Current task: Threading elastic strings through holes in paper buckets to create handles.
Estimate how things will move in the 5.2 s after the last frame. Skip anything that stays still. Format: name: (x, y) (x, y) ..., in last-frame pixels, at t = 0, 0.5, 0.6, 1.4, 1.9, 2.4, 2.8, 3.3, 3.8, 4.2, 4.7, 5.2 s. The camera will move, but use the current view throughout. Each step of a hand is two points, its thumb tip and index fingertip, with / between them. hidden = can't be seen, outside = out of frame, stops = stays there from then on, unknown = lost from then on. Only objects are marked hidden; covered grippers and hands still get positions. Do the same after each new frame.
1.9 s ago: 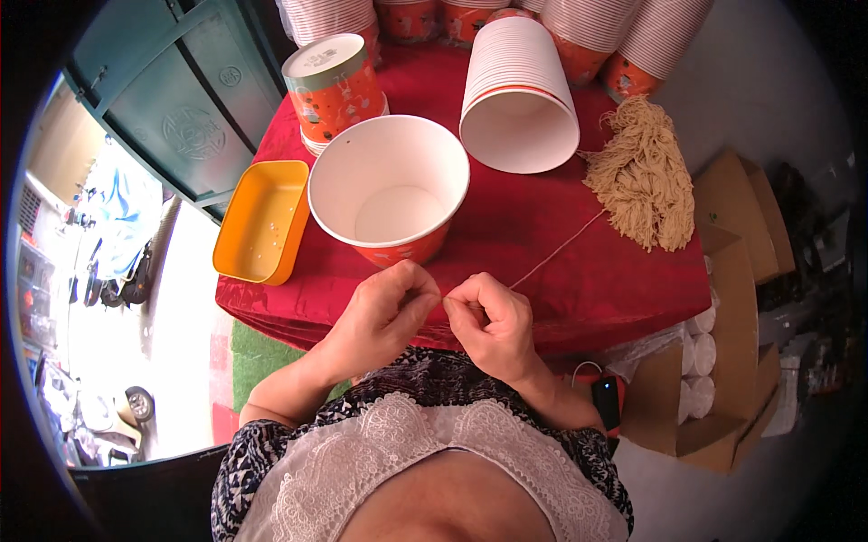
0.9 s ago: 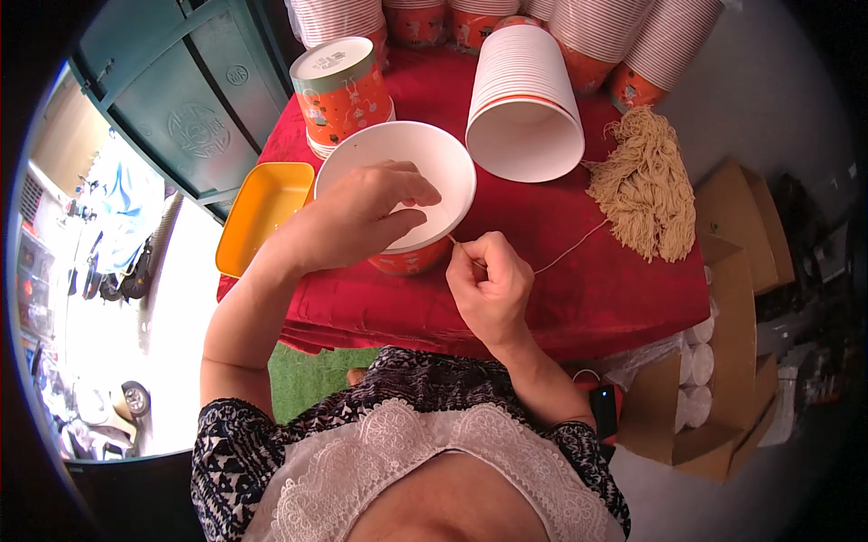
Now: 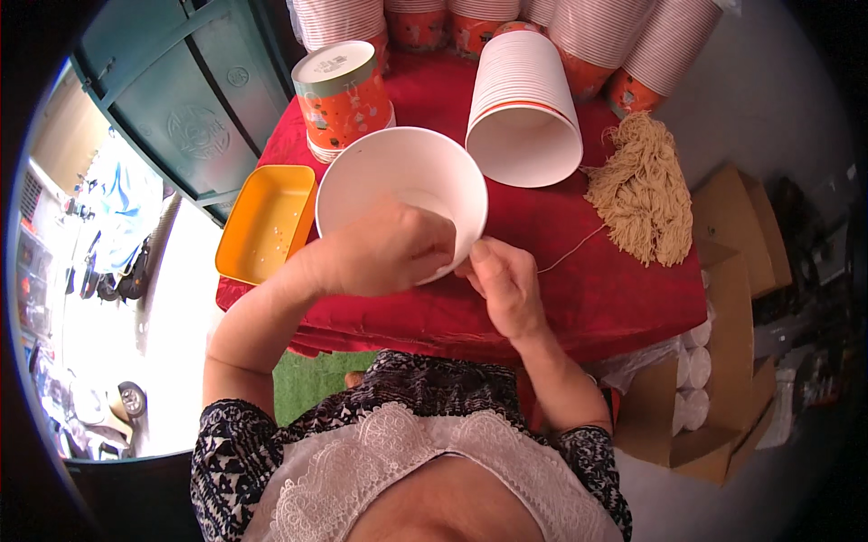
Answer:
orange patterned paper bucket: (401, 202) (400, 180) (399, 177) (414, 165) (416, 166) (418, 166) (420, 164) stops
beige elastic string: (551, 268) (564, 257) (564, 256) (573, 249) (571, 252) (574, 250) (547, 219) (545, 223) (542, 225) stops
left hand: (444, 260)/(438, 260) (446, 244)/(432, 243) (437, 231)/(429, 227) (445, 219)/(443, 221) (453, 210)/(450, 218) (456, 222)/(455, 227) (464, 225)/(458, 221) (462, 223)/(461, 223) (459, 220)/(455, 218) (455, 221)/(450, 222) (452, 230)/(451, 226) (450, 227)/(456, 220)
right hand: (466, 250)/(463, 274) (461, 238)/(470, 261) (455, 226)/(460, 243) (465, 199)/(480, 205) (468, 205)/(484, 215) (474, 218)/(477, 219) (473, 228)/(475, 233) (476, 216)/(469, 199) (471, 217)/(472, 212) (469, 223)/(471, 219) (468, 217)/(465, 209) (469, 216)/(461, 204)

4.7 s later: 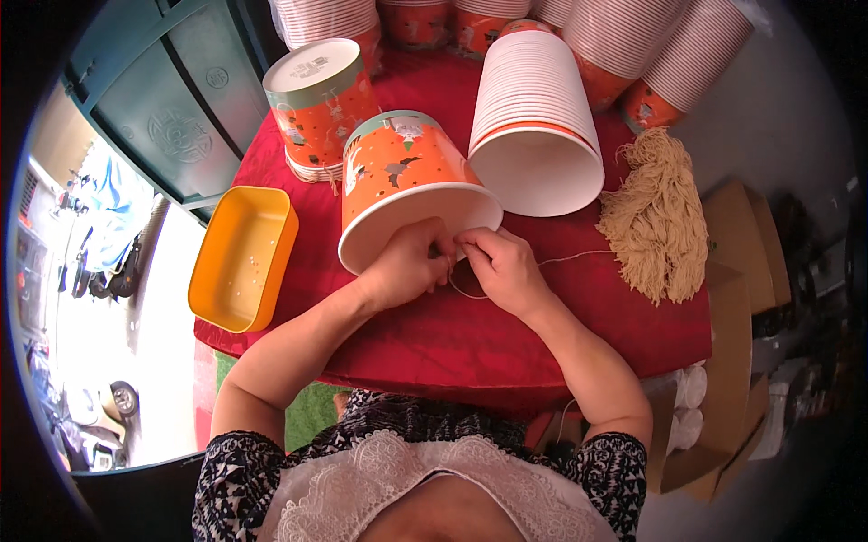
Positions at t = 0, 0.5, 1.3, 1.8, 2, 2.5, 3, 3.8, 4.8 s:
left hand: (448, 263)/(447, 259) (446, 261)/(453, 254) (446, 255)/(437, 243) stops

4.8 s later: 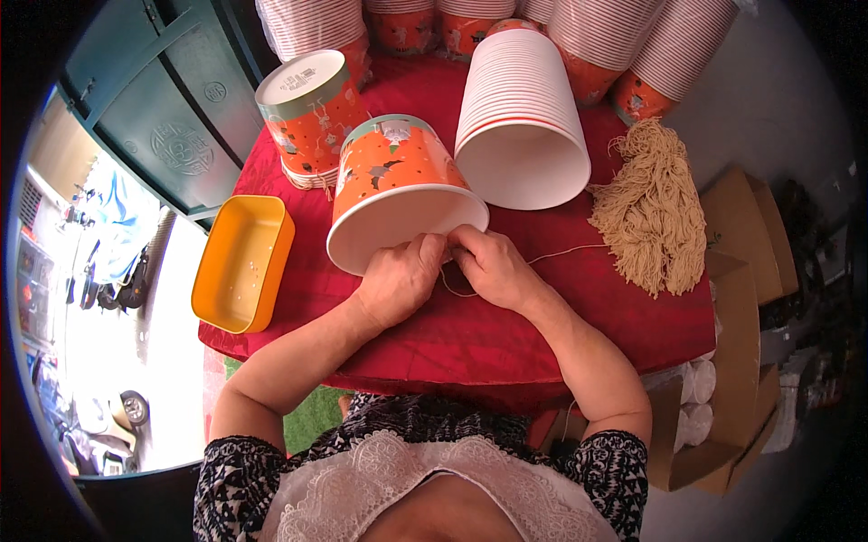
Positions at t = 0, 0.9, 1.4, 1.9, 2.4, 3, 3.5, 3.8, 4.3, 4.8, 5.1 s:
orange patterned paper bucket: (403, 190) (394, 191) (398, 191) (398, 193) (404, 189) (394, 193) (391, 192) (391, 193) (378, 194) (392, 189) (391, 189)
beige elastic string: (538, 259) (540, 258) (542, 257) (542, 257) (547, 262) (487, 264) (537, 264) stops
left hand: (436, 257)/(432, 248) (428, 253)/(427, 247) (441, 260)/(433, 262) (443, 254)/(437, 256) (445, 269)/(445, 259) (444, 248)/(440, 252) (441, 242)/(440, 249) (438, 239)/(438, 245) (424, 242)/(427, 236) (431, 257)/(430, 250) (431, 256)/(429, 252)
right hand: (458, 252)/(451, 242) (464, 274)/(464, 270) (468, 273)/(467, 267) (464, 269)/(464, 266) (462, 262)/(463, 261) (499, 243)/(507, 243) (447, 259)/(450, 242) (445, 254)/(449, 244) stops

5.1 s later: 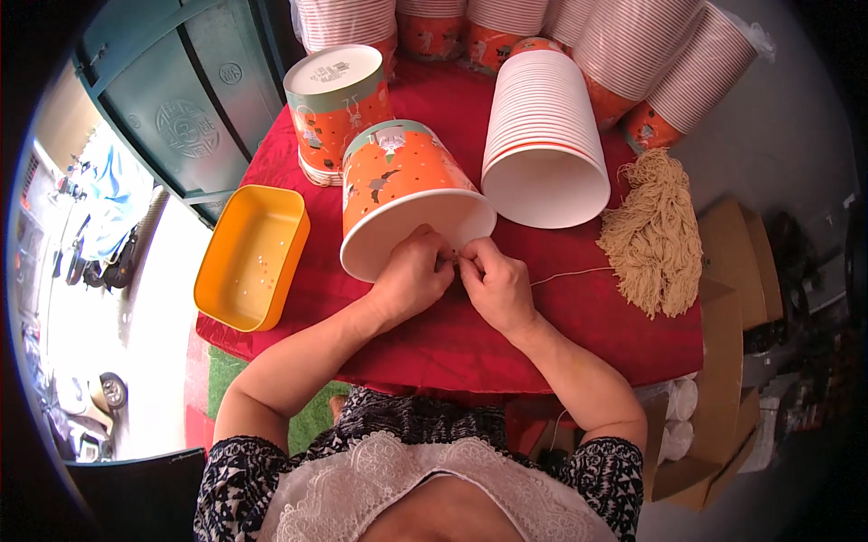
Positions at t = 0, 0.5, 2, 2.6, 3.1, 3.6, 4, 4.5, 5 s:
orange patterned paper bucket: (412, 195) (413, 196) (408, 195) (412, 195) (418, 191) (431, 195) (426, 257) (425, 294) (375, 257)
beige elastic string: (548, 279) (550, 279) (548, 280) (549, 281) (555, 277) (570, 272) (531, 284) (551, 286) (494, 276)
left hand: (446, 265)/(444, 261) (446, 264)/(444, 261) (443, 257)/(438, 254) (440, 258)/(435, 251) (440, 257)/(433, 249) (440, 301)/(441, 296) (339, 320)/(390, 289) (341, 341)/(341, 328) (382, 308)/(369, 302)
right hand: (463, 259)/(471, 254) (463, 263)/(468, 261) (465, 267)/(466, 261) (471, 284)/(472, 281) (468, 283)/(478, 283) (488, 236)/(492, 245) (507, 222)/(521, 231) (512, 217)/(510, 223) (567, 326)/(549, 327)

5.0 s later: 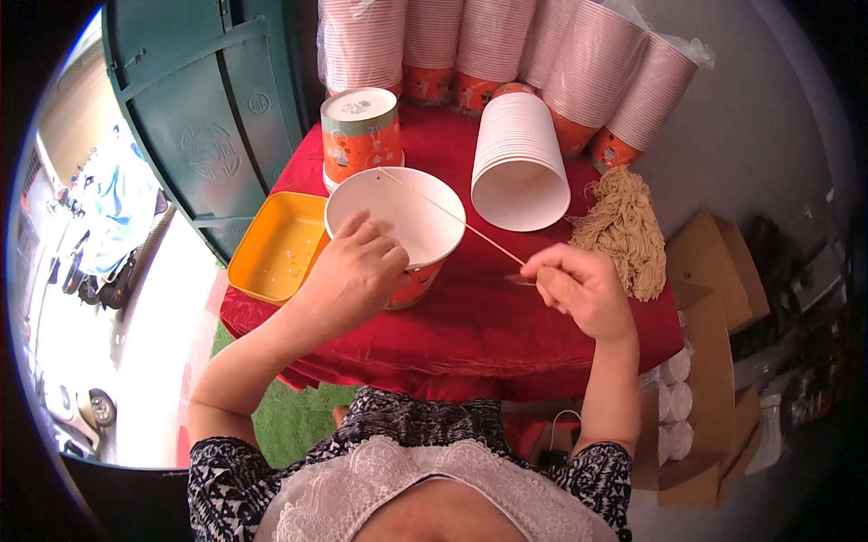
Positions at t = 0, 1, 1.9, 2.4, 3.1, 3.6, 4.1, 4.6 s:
orange patterned paper bucket: (397, 232) (405, 230) (405, 230) (405, 230) (405, 230) (405, 230) (403, 232) (417, 186)
beige elastic string: (484, 238) (482, 256) (458, 247) (461, 221) (459, 221) (458, 222) (456, 222) (422, 206)
left hand: (399, 278)/(391, 268) (458, 311)/(463, 295) (433, 268)/(437, 258) (415, 240)/(408, 238) (416, 252)/(423, 247) (426, 264)/(429, 262) (420, 266)/(419, 265) (423, 251)/(419, 247)
right hand: (541, 271)/(528, 276) (558, 264)/(541, 277) (505, 265)/(507, 264) (458, 288)/(467, 288) (449, 283)/(460, 284) (441, 276)/(451, 272) (453, 273)/(458, 257) (451, 244)/(462, 252)

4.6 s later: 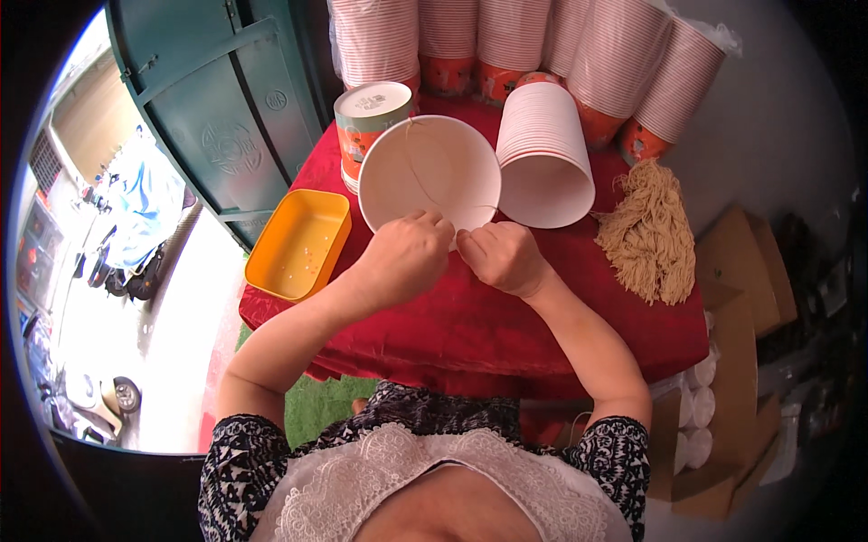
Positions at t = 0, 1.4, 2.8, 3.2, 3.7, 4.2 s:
orange patterned paper bucket: (430, 183) (436, 202) (432, 203) (434, 205) (434, 203) (439, 197)
beige elastic string: (437, 203) (444, 259) (456, 265) (457, 266) (459, 264) (461, 246)
left hand: (438, 249)/(434, 245) (466, 251)/(462, 260) (469, 258)/(469, 258) (467, 258)/(466, 260) (468, 257)/(466, 258) (461, 256)/(463, 245)
right hand: (467, 242)/(478, 250) (478, 262)/(476, 251) (485, 244)/(485, 235) (478, 256)/(473, 241) (478, 254)/(476, 248) (478, 254)/(480, 248)

